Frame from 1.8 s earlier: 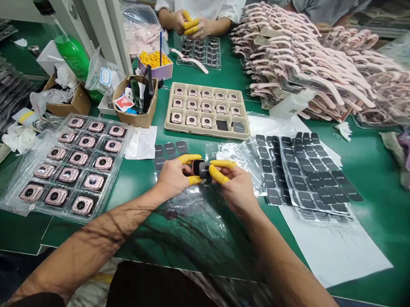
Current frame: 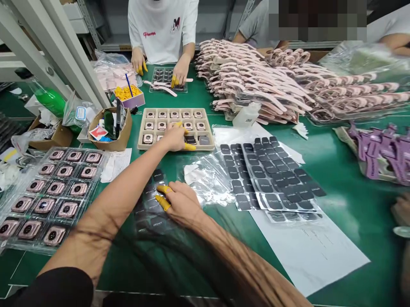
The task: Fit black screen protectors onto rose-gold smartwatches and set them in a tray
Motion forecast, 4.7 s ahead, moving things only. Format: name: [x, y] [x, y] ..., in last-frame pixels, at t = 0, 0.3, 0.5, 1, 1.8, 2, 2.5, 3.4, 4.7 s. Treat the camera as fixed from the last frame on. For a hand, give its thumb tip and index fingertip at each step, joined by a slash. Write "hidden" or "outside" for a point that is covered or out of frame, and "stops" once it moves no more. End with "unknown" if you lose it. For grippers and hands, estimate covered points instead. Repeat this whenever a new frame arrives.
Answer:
rose-gold smartwatch: [175, 139] [175, 139] [177, 138] [167, 180] [163, 187] [164, 188] [166, 189] [144, 162] [148, 166]
small white wiping cloth: hidden hidden hidden [184, 179] [164, 187] [164, 187] [169, 187] hidden hidden
left hand: [189, 150]/[189, 138] [171, 140]/[172, 139] [176, 138]/[177, 138] [172, 182]/[168, 178] [173, 199]/[174, 180] [175, 199]/[175, 182] [174, 199]/[172, 183] [150, 168]/[143, 159] [158, 176]/[145, 161]
right hand: [159, 196]/[160, 193] [158, 195]/[157, 190] [157, 198]/[156, 197] [169, 184]/[178, 173] [171, 186]/[166, 184] [170, 185]/[165, 184] [170, 185]/[170, 184] [154, 203]/[153, 186] [154, 219]/[153, 217]

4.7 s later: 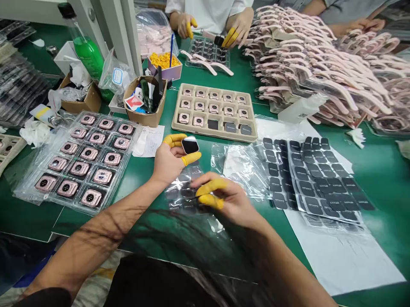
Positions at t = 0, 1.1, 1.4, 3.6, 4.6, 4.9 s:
rose-gold smartwatch: [190, 145] [206, 172] [205, 172] [214, 123] stops
rose-gold smartwatch: [199, 121] [199, 121] [199, 121] [203, 119] [197, 164] [203, 171]
black screen protector: [190, 194] [207, 172] [205, 173] [214, 123] stops
left hand: [203, 157]/[186, 139] [209, 184]/[207, 165] [207, 184]/[207, 166] [206, 121]/[208, 118] [212, 179]/[203, 156] [214, 184]/[209, 159]
right hand: [199, 200]/[198, 198] [210, 172]/[215, 168] [211, 169]/[215, 161] [196, 191]/[190, 183] [214, 161]/[214, 153] [185, 148]/[187, 140]

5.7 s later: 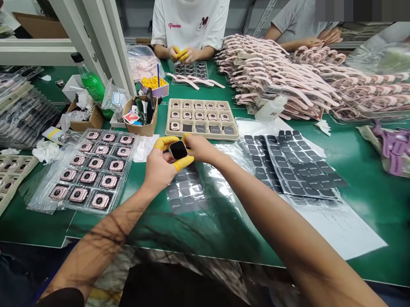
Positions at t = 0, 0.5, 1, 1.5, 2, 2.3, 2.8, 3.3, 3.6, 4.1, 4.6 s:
rose-gold smartwatch: [179, 150] [121, 127] [200, 174] [199, 171] [199, 171] [197, 171] [194, 175] [196, 170] [196, 172] stops
clear sheet of black screen protectors: [186, 183] [225, 150] [206, 192] [206, 192] [206, 192] [206, 192] [206, 192] [206, 192] [187, 193] [188, 183] [188, 183]
small white wiping cloth: hidden hidden [219, 160] [199, 164] [196, 164] [199, 164] [213, 164] stops
black screen protector: hidden hidden hidden hidden hidden hidden hidden hidden [201, 202] [206, 196] [198, 172]
left hand: [195, 160]/[177, 143] [148, 121]/[108, 113] [210, 188]/[200, 169] [207, 185]/[199, 170] [207, 184]/[197, 169] [206, 183]/[197, 168] [198, 187]/[194, 171] [204, 185]/[198, 167] [204, 187]/[198, 167] [204, 185]/[198, 167] [204, 186]/[201, 170]
right hand: [182, 149]/[182, 144] [244, 113]/[244, 97] [224, 154]/[221, 153] [200, 172]/[195, 174] [203, 166]/[201, 169] [204, 161]/[206, 166] [210, 165]/[210, 164] [208, 207]/[202, 198] [206, 202]/[201, 193] [219, 191]/[218, 195] [199, 172]/[204, 169]

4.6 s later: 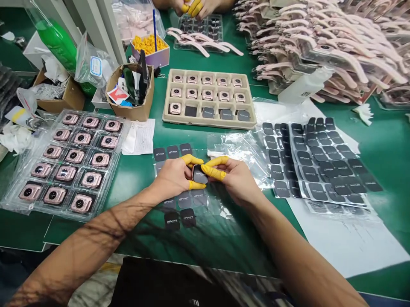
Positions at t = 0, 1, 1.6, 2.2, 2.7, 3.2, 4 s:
rose-gold smartwatch: [199, 174] [189, 154] [191, 110] stops
rose-gold smartwatch: [175, 108] [175, 108] [175, 108] [193, 116] [201, 164] [204, 166] [190, 161]
small white wiping cloth: [220, 160] [220, 160] [220, 160] [215, 157] [211, 155] [214, 156] [222, 158]
black screen protector: [200, 175] [189, 154] [191, 110] stops
left hand: [205, 189]/[203, 167] [207, 171]/[193, 150] [183, 107]/[181, 103] [192, 115]/[192, 114] [214, 166]/[203, 162] [215, 171]/[206, 165] [205, 155]/[193, 151]
right hand: [201, 175]/[207, 168] [196, 172]/[197, 166] [186, 182]/[184, 175] [210, 170]/[209, 160] [212, 165]/[213, 155] [218, 169]/[214, 158] [209, 185]/[208, 177]

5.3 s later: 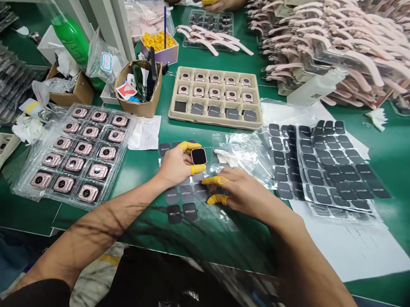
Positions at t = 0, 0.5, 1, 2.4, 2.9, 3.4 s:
rose-gold smartwatch: [199, 156] [199, 157] [199, 156] [206, 168] stops
black screen protector: [190, 211] [190, 211] [190, 211] [209, 168] stops
left hand: [206, 171]/[200, 150] [204, 172]/[201, 151] [204, 170]/[200, 150] [206, 180]/[210, 160] stops

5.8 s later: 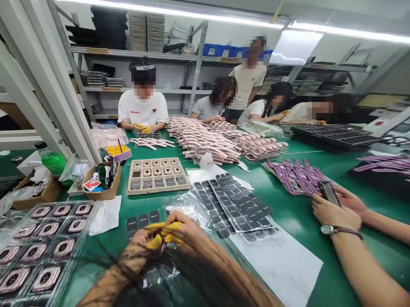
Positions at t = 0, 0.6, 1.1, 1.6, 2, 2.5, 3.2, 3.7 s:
rose-gold smartwatch: [163, 236] [150, 219] [155, 227] [153, 220] [151, 221] [151, 220] [153, 220] [158, 224]
small white wiping cloth: hidden [173, 212] [156, 219] [179, 217] stops
left hand: [168, 238]/[171, 231] [159, 227]/[152, 214] [162, 239]/[158, 221] [160, 230]/[153, 216] [158, 231]/[150, 216] [159, 229]/[151, 215] [160, 229]/[152, 215] [164, 236]/[159, 220]

